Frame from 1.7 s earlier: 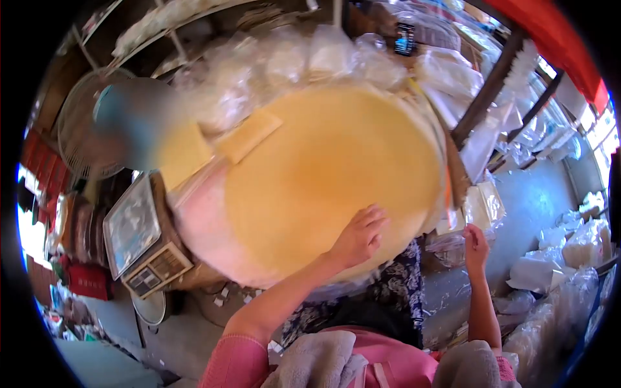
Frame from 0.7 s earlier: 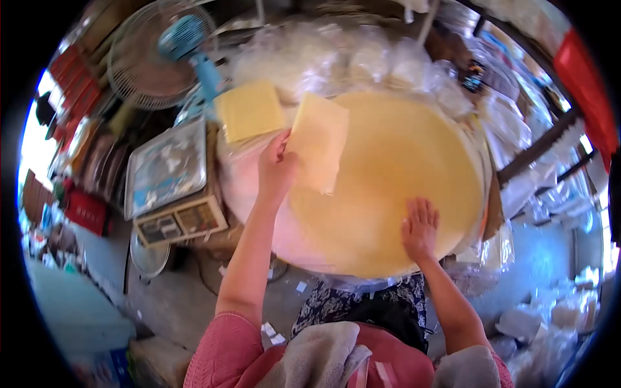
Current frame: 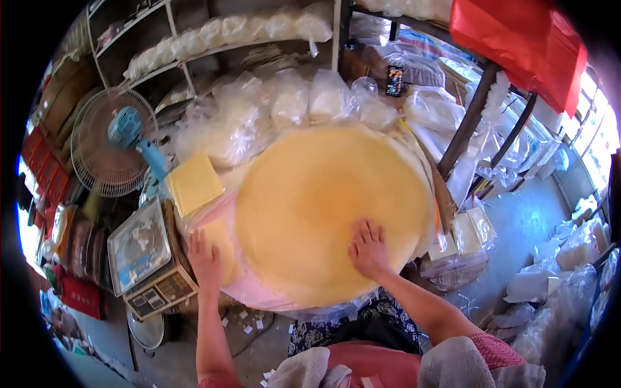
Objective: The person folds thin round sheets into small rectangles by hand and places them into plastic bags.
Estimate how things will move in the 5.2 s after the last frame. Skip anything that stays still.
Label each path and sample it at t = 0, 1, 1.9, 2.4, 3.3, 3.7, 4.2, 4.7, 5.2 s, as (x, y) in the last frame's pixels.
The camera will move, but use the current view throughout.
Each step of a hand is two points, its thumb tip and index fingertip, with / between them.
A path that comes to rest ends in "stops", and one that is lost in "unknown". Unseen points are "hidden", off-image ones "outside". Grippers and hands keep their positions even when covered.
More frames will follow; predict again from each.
thin yellow pancake sheet: (333, 209) (330, 217) (329, 207) (330, 170) (330, 199) (384, 249) (334, 210) (355, 181) (344, 208)
left hand: (214, 249)/(203, 231) (276, 289)/(279, 278) (322, 292)/(328, 276) (317, 268)/(319, 260) (342, 191)/(346, 178) (338, 228)/(344, 218) (318, 246)/(295, 232) (273, 222)/(280, 223) (333, 243)/(332, 237)
right hand: (352, 245)/(355, 226) (350, 278)/(350, 270) (343, 268)/(343, 263) (375, 222)/(367, 215) (350, 284)/(343, 266) (354, 285)/(347, 271) (362, 274)/(350, 266) (383, 219)/(374, 205) (362, 300)/(351, 290)

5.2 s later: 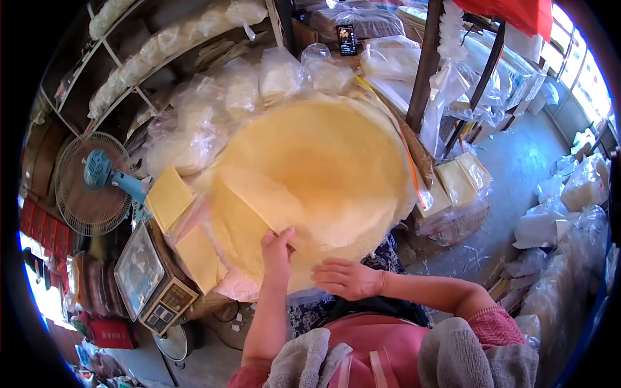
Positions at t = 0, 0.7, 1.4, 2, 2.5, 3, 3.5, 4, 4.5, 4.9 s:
thin yellow pancake sheet: (310, 184) (300, 191) (299, 193) (299, 195) (309, 193) (309, 186) (309, 188) (313, 189) (318, 190) (300, 196)
left hand: (292, 228)/(291, 221) (272, 255)/(251, 243) (224, 232)/(225, 236) (243, 204)/(240, 190) (282, 187)/(269, 170) (315, 232)/(297, 211) (315, 233)/(299, 212) unknown
right hand: (334, 281)/(319, 273) (391, 191)/(370, 178) (394, 229)/(386, 225) (398, 211)/(394, 208) (336, 254)/(332, 242) (373, 200)/(382, 191) (374, 187)/(389, 179) (373, 185)/(384, 183) (382, 200)/(384, 190) (321, 229)/(307, 210)

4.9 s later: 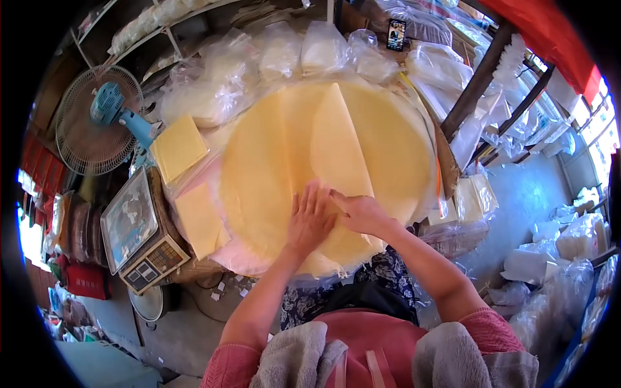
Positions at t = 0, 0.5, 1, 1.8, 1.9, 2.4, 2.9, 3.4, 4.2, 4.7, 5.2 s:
thin yellow pancake sheet: (330, 175) (325, 174) (327, 169) (338, 170) (339, 174) (338, 174) (338, 166) (333, 164) (339, 180) stops
left hand: (334, 215)/(324, 188) (327, 213)/(324, 195) (325, 213)/(325, 196) (308, 233)/(302, 215) (309, 227)/(300, 211) (329, 230)/(322, 204) (331, 216)/(326, 194) (299, 130)/(293, 125) (321, 175)/(321, 157) (331, 201)/(328, 175) (300, 216)/(310, 204)
right hand: (345, 214)/(333, 191) (348, 162)/(355, 140) (346, 190)/(345, 169) (376, 212)/(382, 215) (374, 213)/(381, 216) (367, 214)/(373, 197) (347, 225)/(344, 199) (361, 125)/(363, 127) (359, 167)/(341, 150) (335, 185)/(332, 165) (336, 186)/(331, 168)

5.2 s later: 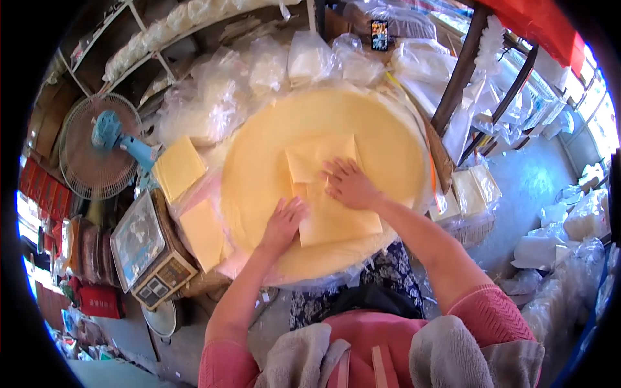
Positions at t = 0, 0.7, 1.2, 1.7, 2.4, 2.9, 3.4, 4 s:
thin yellow pancake sheet: (331, 189) (319, 198) (321, 196) (319, 202) (142, 235) (138, 252) stops
thin yellow pancake sheet: (272, 175) (272, 175) (272, 175) (272, 175) (272, 175) (310, 186) (312, 179) (318, 176)
left hand: (297, 224)/(305, 211) (285, 204)/(275, 201) (315, 195)/(301, 175) (315, 199)/(300, 175) (141, 250)/(138, 249) (162, 247)/(151, 237) (306, 248)/(303, 234) (309, 204)/(305, 207)
right hand: (330, 192)/(324, 174) (350, 183)/(357, 191) (345, 183)/(353, 167) (346, 188)/(347, 167) (355, 189)/(351, 176) (334, 252)/(332, 238) (341, 214)/(341, 213) (345, 200)/(347, 196)

